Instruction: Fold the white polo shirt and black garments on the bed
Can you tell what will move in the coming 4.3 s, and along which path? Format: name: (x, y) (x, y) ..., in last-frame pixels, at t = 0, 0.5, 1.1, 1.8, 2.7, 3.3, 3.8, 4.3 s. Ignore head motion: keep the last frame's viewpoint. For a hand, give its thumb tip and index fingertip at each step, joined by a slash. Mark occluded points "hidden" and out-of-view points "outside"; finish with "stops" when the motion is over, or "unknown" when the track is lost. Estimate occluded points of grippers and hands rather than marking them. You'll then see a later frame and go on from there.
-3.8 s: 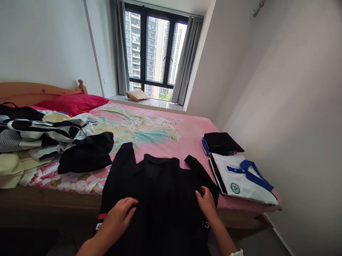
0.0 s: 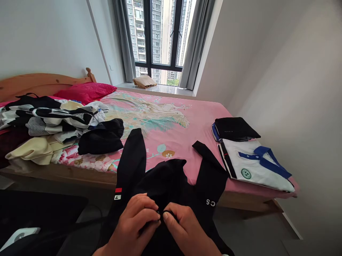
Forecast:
black long-sleeved polo shirt: (165, 196) (166, 197) (166, 197) (166, 198) (164, 200) (163, 197) (170, 191) (173, 189)
left hand: (153, 219)/(157, 222) (153, 221)/(159, 224) (162, 230)/(163, 216) (156, 224)/(161, 222) (157, 202)/(158, 208) (152, 176)/(140, 190) (143, 157)/(133, 169) (165, 186)/(149, 202)
right hand: (164, 214)/(166, 227) (166, 211)/(166, 226) (170, 203)/(169, 217) (165, 217)/(163, 223) (167, 198)/(172, 209) (171, 213)/(176, 206) (226, 165)/(226, 155) (157, 207)/(165, 215)

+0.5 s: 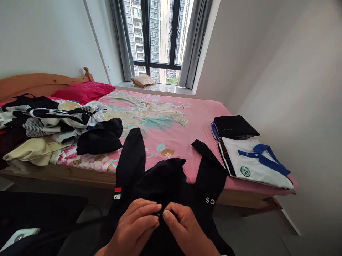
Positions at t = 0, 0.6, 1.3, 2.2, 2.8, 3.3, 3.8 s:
black long-sleeved polo shirt: (165, 196) (165, 196) (165, 198) (163, 199) (162, 197) (168, 190) (171, 189)
left hand: (152, 220)/(158, 223) (161, 229)/(161, 215) (155, 223)/(160, 221) (155, 201)/(157, 207) (151, 176)/(138, 189) (141, 157)/(131, 169) (164, 185)/(148, 201)
right hand: (165, 211)/(165, 226) (169, 203)/(168, 216) (164, 216)/(162, 223) (165, 198)/(171, 208) (170, 212)/(175, 205) (225, 164)/(225, 154) (156, 207)/(164, 214)

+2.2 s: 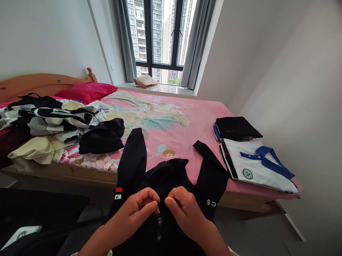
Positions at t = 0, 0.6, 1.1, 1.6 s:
black long-sleeved polo shirt: (164, 201) (163, 198) (170, 192) (172, 190)
left hand: (156, 203)/(157, 208) (152, 176)/(139, 190) (142, 157)/(132, 169) (165, 187)/(149, 202)
right hand: (166, 199)/(172, 210) (171, 213)/(176, 207) (227, 166)/(227, 156) (156, 208)/(165, 216)

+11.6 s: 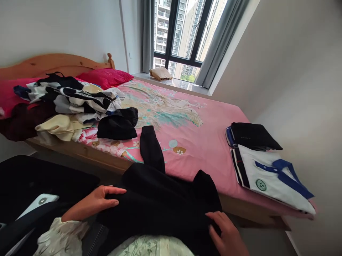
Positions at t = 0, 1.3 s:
black long-sleeved polo shirt: (163, 201) (267, 104)

